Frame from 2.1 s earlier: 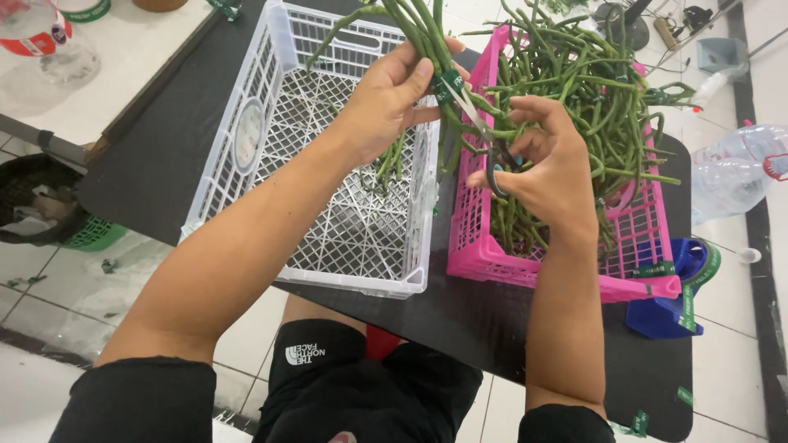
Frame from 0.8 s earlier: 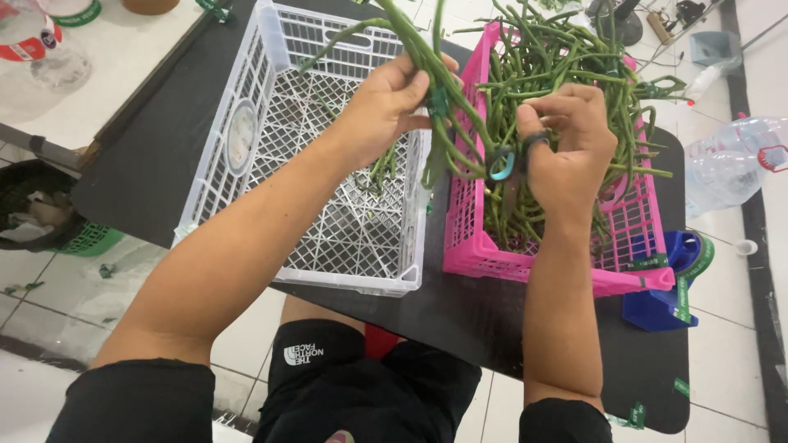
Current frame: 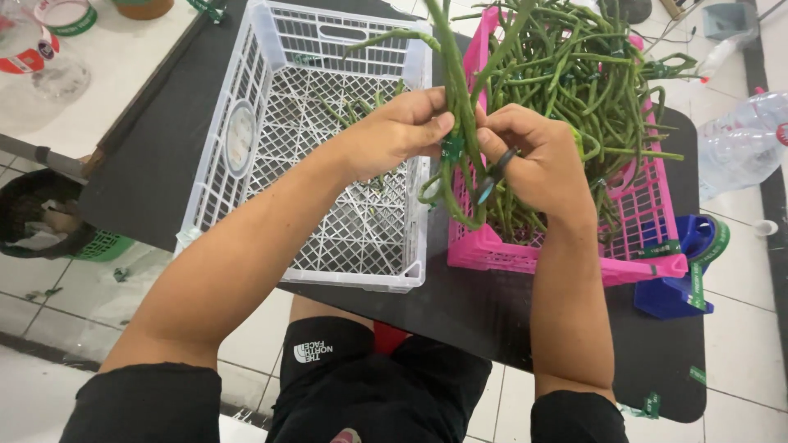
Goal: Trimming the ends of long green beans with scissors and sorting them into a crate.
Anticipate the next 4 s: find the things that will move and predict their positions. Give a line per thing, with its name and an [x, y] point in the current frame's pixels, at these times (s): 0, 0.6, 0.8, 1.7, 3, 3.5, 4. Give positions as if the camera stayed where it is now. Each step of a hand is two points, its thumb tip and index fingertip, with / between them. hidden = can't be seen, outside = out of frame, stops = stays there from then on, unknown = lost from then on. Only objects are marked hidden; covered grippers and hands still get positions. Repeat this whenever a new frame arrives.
scissors with black and blue handles: [499, 169] [481, 169] [481, 158] [455, 198] [522, 180] [693, 149] [722, 95]
bunch of long green beans: [458, 111] [456, 109] [446, 101] [350, 132] [357, 133] [356, 137] [369, 139]
green printed tape band: [452, 145] [458, 143] [471, 125] [445, 172] [432, 224] stops
left hand: [462, 121]/[484, 112] [463, 120]/[479, 129] [448, 92]/[474, 99] [356, 111]/[340, 91] [367, 112]/[343, 82] [374, 123]/[343, 88] [393, 142]/[359, 102]
right hand: [473, 135]/[474, 140] [472, 135]/[472, 141] [486, 123]/[484, 136] [466, 181]/[454, 179] [528, 141]/[534, 140] [775, 123]/[726, 130] [769, 93]/[723, 62]

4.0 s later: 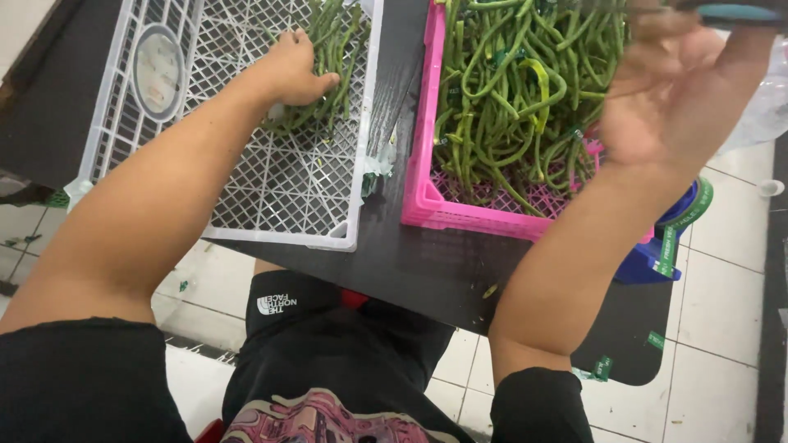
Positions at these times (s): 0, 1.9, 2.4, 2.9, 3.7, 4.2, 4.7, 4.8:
scissors with black and blue handles: [708, 12] [623, 69] [637, 62] [593, 52] [411, 90] [399, 120] [405, 127] [403, 117]
bunch of long green beans: [315, 76] [305, 103] stops
small folded bunch of long green beans: hidden hidden hidden outside outside [313, 8] [312, 5] outside
green printed tape band: hidden hidden hidden hidden outside [328, 28] [333, 29] [322, 8]
right hand: [766, 9]/outside [600, 55]/[648, 34] [610, 50]/[660, 31] [568, 70]/[598, 31] [402, 140]/[418, 99] [389, 157]/[406, 119] stops

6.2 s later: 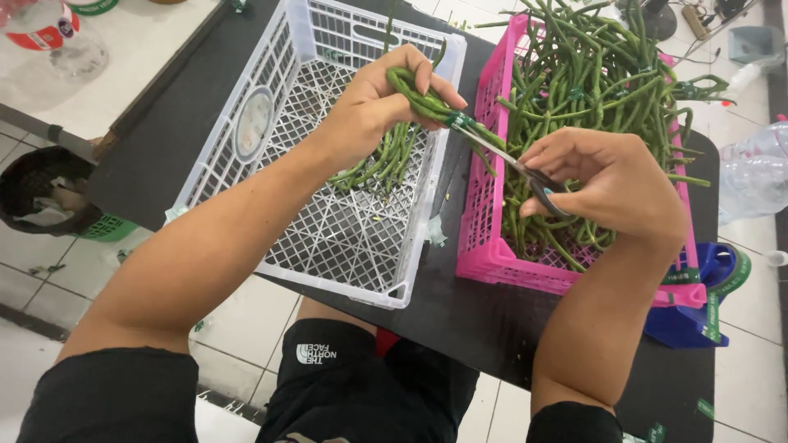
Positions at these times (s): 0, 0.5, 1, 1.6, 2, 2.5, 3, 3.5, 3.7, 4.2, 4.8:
scissors with black and blue handles: [520, 167] [509, 181] [507, 192] [505, 157] [504, 156] [509, 150] [531, 170] [539, 175] [524, 164] [503, 170] [521, 161]
small folded bunch of long green beans: [443, 112] [440, 112] [438, 116] [435, 113] [434, 110] [434, 102] [431, 109] [447, 136] [448, 141] [441, 133] [443, 132]
green printed tape band: [459, 121] [455, 122] [451, 127] [451, 122] [450, 119] [447, 110] [445, 119] [461, 147] [463, 153] [456, 149] [458, 146]
left hand: [416, 108]/[422, 94] [419, 100]/[418, 92] [423, 100]/[420, 97] [415, 101]/[419, 95] [412, 99]/[416, 92] [406, 97]/[413, 82] [404, 96]/[413, 90] [424, 121]/[433, 118] [424, 128]/[436, 122] [421, 127]/[433, 116] [420, 125]/[432, 109]
right hand: [527, 214]/[525, 166] [511, 215]/[507, 162] [508, 227]/[493, 185] [524, 190]/[515, 146] [522, 185]/[516, 146] [525, 176]/[514, 146] [530, 171]/[521, 190] [489, 181]/[531, 181] [482, 177]/[522, 179] [476, 154]/[492, 167] [483, 146]/[515, 164]

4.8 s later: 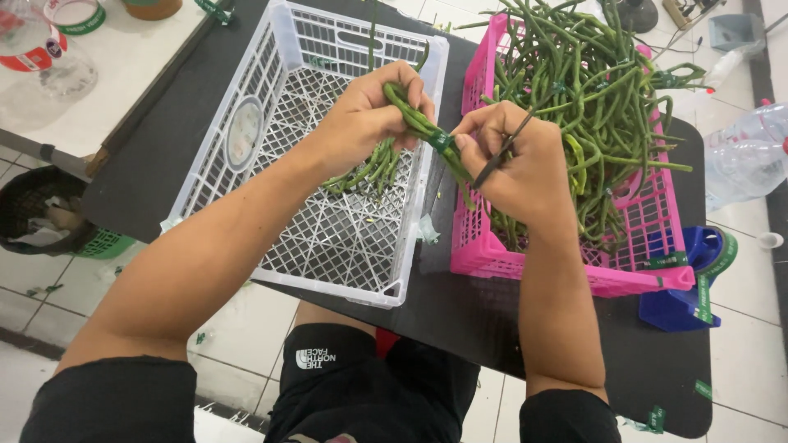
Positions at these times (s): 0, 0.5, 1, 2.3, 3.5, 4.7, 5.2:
scissors with black and blue handles: [502, 153] [514, 156] [482, 164] [487, 183] [505, 155] [414, 192] [545, 156]
small folded bunch of long green beans: [426, 129] [406, 99] [409, 91] [407, 108] [432, 150] [376, 157] [386, 155]
green printed tape band: [441, 141] [417, 106] [420, 98] [425, 124] [451, 154] hidden [435, 237]
left hand: [404, 124]/[414, 107] [379, 92]/[381, 76] [381, 84]/[385, 73] [390, 93]/[391, 86] [416, 134]/[419, 137] [370, 173]/[378, 157] [400, 158]/[407, 139]
right hand: [465, 141]/[496, 156] [476, 164]/[509, 167] [475, 201]/[485, 193] [480, 224]/[510, 216] [463, 150]/[489, 160] [416, 221]/[425, 225] [522, 190]/[516, 189]

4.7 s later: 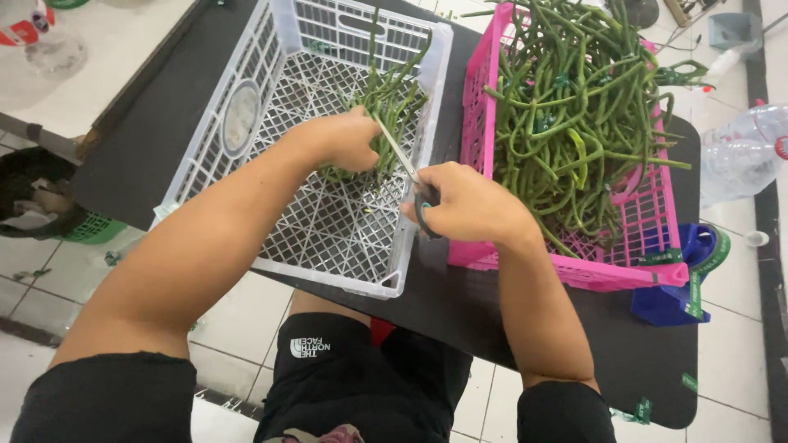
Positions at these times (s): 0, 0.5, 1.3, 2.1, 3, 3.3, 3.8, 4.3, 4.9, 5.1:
scissors with black and blue handles: [416, 182] [550, 149] [651, 156] [737, 184] outside outside [750, 178] [499, 146] [501, 143] [504, 137]
looped bunch of long green beans: hidden hidden hidden hidden [585, 210] [645, 183] [575, 108] [452, 52] [449, 64] [445, 58]
left hand: [370, 162]/[378, 146] [401, 147]/[408, 128] [462, 271]/[425, 238] [486, 234]/[467, 227] [604, 195]/[598, 187] [652, 195]/[623, 191] [588, 93]/[602, 79] [453, 51]/[458, 26] [448, 44]/[443, 22] [447, 39]/[444, 28]
right hand: [417, 212]/[426, 216] [527, 183]/[519, 183] [622, 165]/[615, 161] [698, 175]/[692, 181] [766, 217]/[769, 218] outside [699, 195]/[745, 130] [508, 181]/[501, 148] [509, 181]/[501, 142] [512, 179]/[506, 140]

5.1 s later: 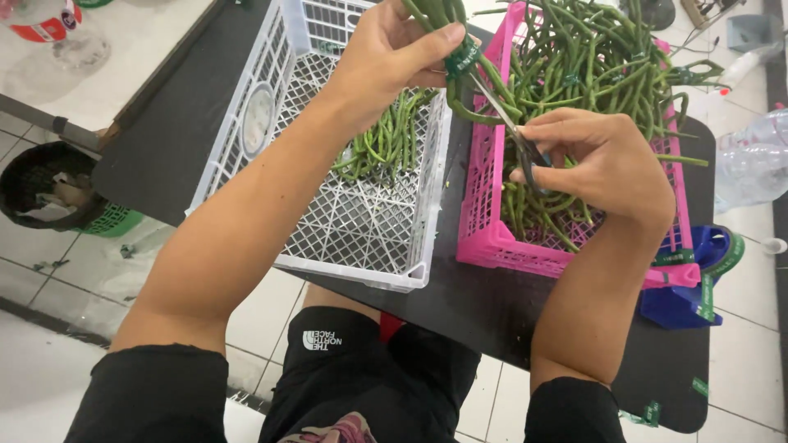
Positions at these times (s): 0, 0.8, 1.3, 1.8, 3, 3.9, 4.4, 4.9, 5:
scissors with black and blue handles: [515, 132] [525, 117] [516, 136] [513, 126] [515, 123] [516, 124] [512, 130] [505, 142] [505, 144]
looped bunch of long green beans: [458, 53] [451, 47] [454, 60] [454, 52] [447, 32] [445, 20] [448, 33] [454, 49] [453, 48]
left hand: [460, 34]/[457, 23] [468, 41]/[464, 38] [457, 48]/[473, 35] [462, 46]/[472, 42] [449, 22]/[462, 14] [450, 24]/[464, 4] [456, 29]/[470, 23] [459, 42]/[478, 44] [457, 38]/[479, 43]
right hand: [523, 173]/[517, 135] [531, 146]/[544, 125] [522, 163]/[520, 113] [523, 162]/[516, 121] [525, 164]/[519, 119] [523, 166]/[516, 117] [524, 169]/[511, 121] [513, 172]/[500, 121] [514, 169]/[500, 129]

